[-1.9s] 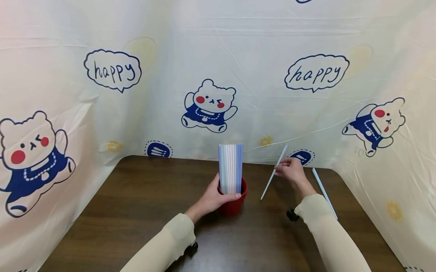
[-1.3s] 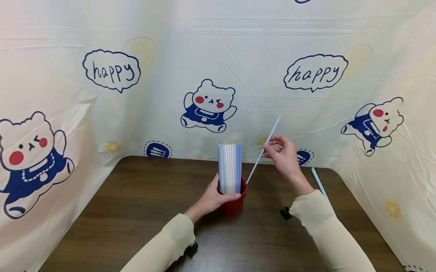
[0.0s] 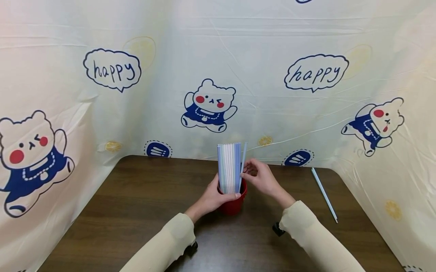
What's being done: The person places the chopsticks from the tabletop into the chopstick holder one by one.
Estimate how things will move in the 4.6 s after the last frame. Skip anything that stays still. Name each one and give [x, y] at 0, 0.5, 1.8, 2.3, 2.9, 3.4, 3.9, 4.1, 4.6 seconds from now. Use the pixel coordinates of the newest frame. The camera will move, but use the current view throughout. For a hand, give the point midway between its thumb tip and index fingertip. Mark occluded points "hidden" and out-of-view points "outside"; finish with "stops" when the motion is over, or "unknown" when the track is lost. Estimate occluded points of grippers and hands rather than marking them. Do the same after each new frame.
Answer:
light blue straw-like chopstick: [324, 195] [324, 195] [324, 194] [322, 194] [318, 193] [306, 193] [294, 191] [287, 189] [280, 165]
right hand: [236, 172] [243, 164] [314, 184] [313, 184] [309, 185] [304, 189] [291, 187] [283, 187] [277, 161]

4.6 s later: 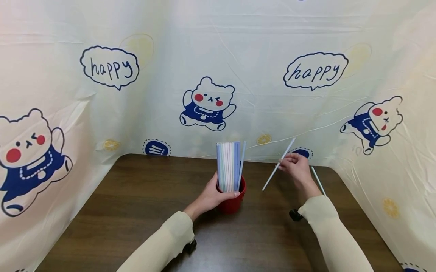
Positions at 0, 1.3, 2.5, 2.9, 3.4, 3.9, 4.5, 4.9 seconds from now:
light blue straw-like chopstick: [279, 164] [243, 169] hidden hidden hidden hidden hidden hidden
light blue straw-like chopstick: [324, 192] [324, 192] [324, 192] [324, 192] [322, 191] [309, 192] [288, 187] [276, 158]
right hand: [275, 160] [236, 170] [296, 165] [314, 180] [315, 184] [308, 186] [286, 179] [275, 152]

